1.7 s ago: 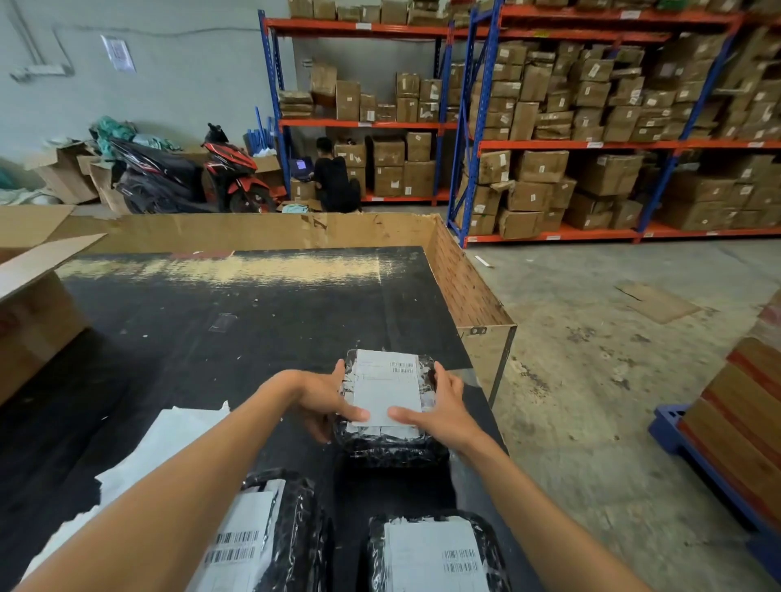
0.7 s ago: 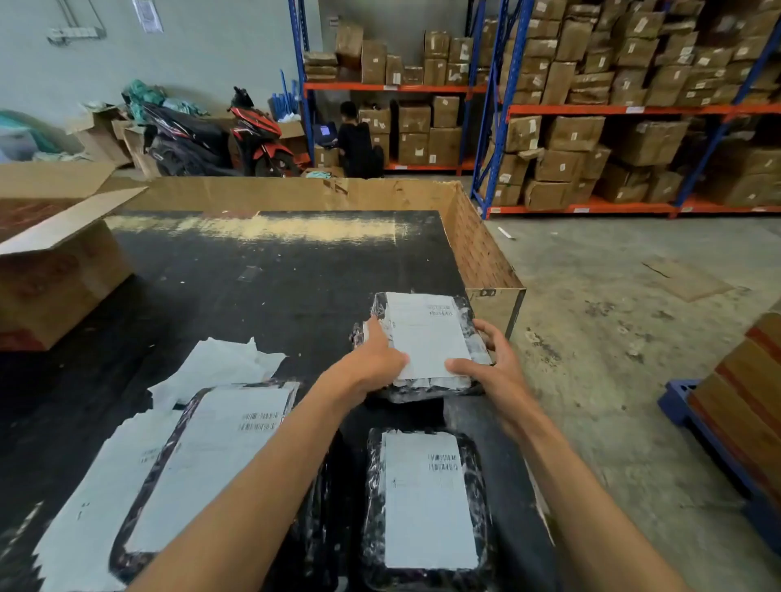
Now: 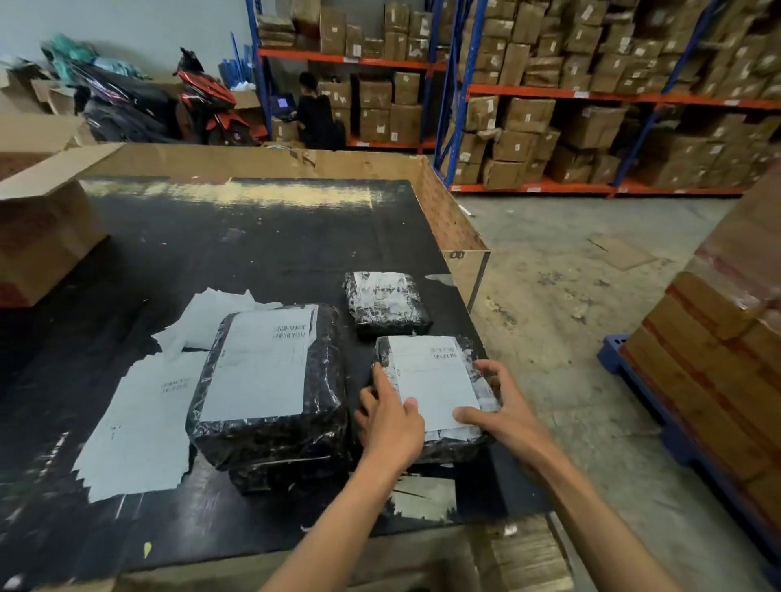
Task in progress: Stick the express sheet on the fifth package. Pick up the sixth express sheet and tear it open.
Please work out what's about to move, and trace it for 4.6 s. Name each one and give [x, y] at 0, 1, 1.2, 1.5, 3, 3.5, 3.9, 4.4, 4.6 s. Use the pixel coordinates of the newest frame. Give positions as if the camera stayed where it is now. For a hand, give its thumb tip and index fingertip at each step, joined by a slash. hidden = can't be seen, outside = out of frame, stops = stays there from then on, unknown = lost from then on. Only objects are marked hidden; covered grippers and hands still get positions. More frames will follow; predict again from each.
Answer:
white express sheet with barcodes: hidden hidden hidden [138, 426] [55, 483] [107, 432] [146, 437] [154, 455] [82, 467]
left hand: [408, 395]/[375, 360] [159, 488]/[168, 482] [125, 490]/[132, 476] [116, 476]/[118, 446] outside/[36, 471] outside/[39, 524] [10, 526]/[66, 521] outside/[68, 521] outside/[49, 543]
right hand: [453, 415]/[471, 365] [200, 502]/[180, 487] [140, 509]/[144, 484] [144, 481]/[169, 448] [45, 493]/[61, 482] [107, 447]/[105, 437] [146, 451]/[141, 443] [139, 465]/[177, 417] [95, 516]/[138, 401]

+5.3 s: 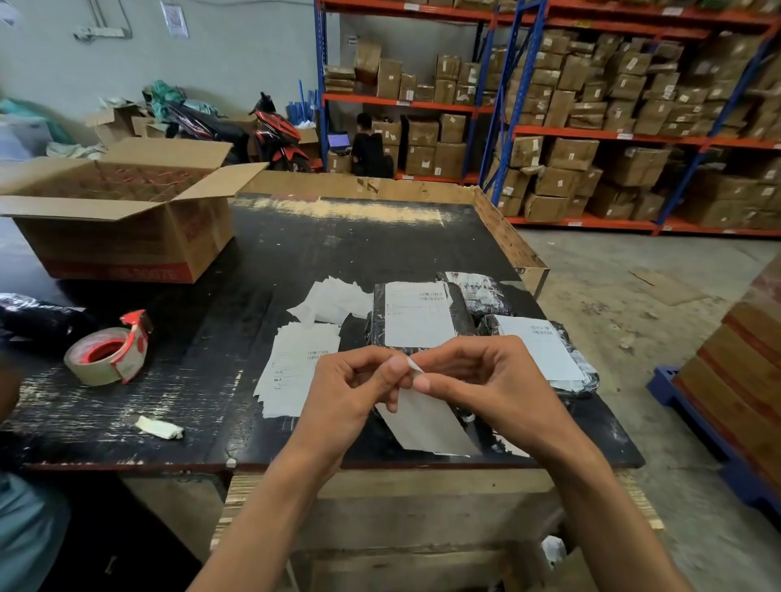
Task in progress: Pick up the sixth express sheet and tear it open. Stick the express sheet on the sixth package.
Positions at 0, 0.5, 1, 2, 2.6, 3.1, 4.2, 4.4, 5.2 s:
white express sheet with barcodes: [422, 415] [414, 415] [410, 411] [461, 257] [441, 251] [443, 247] [494, 265] [483, 279] [477, 289]
white label backing paper: hidden hidden hidden [389, 261] [349, 295] [372, 290] stops
left hand: [412, 356]/[420, 367] [409, 364]/[415, 376] [416, 369]/[418, 376] [360, 247]/[362, 236] [339, 290]/[332, 289] [376, 233]/[376, 243] [481, 256]/[487, 246] [469, 273]/[470, 264] [464, 291]/[458, 279]
right hand: [419, 385]/[411, 363] [417, 380]/[413, 373] [425, 372]/[419, 378] [511, 255]/[509, 251] [482, 250]/[479, 250] [475, 240]/[476, 241] [505, 276]/[507, 274] [497, 288]/[497, 290] [488, 301]/[493, 295]

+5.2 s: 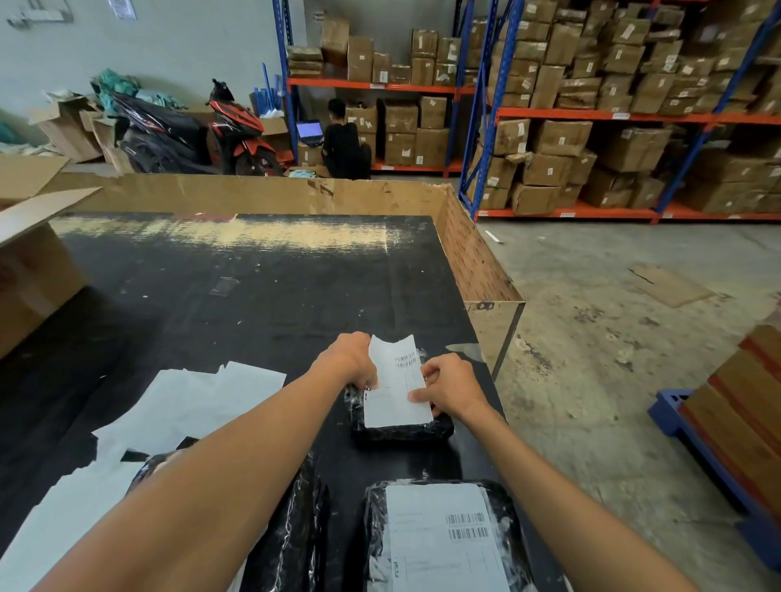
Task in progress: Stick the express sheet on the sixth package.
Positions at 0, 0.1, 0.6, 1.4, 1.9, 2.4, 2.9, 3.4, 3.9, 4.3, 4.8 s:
black plastic-wrapped package: [400, 403] [400, 403] [400, 403] [400, 403] [400, 403] [400, 403] [400, 403] [391, 397] [398, 369] [425, 338] [463, 464]
white express sheet with barcodes: [395, 383] [395, 382] [394, 386] [394, 386] [391, 387] [391, 387] [391, 387] [390, 387] [399, 365] [422, 340] [448, 534]
left hand: [373, 389]/[369, 364] [373, 389]/[367, 365] [382, 406]/[381, 342] [372, 420]/[374, 337] [382, 419]/[374, 338] [383, 399]/[372, 338] [373, 380]/[372, 345] [361, 368]/[372, 343] [361, 347]/[359, 349] [382, 308]/[355, 277] [406, 510]/[381, 401]
right hand: [413, 401]/[422, 389] [412, 402]/[423, 392] [413, 397]/[410, 353] [408, 371]/[402, 337] [420, 429]/[414, 338] [415, 397]/[423, 345] [410, 360]/[427, 336] [426, 354]/[437, 341] [426, 359]/[424, 364] [465, 329]/[447, 333] [509, 460]/[498, 466]

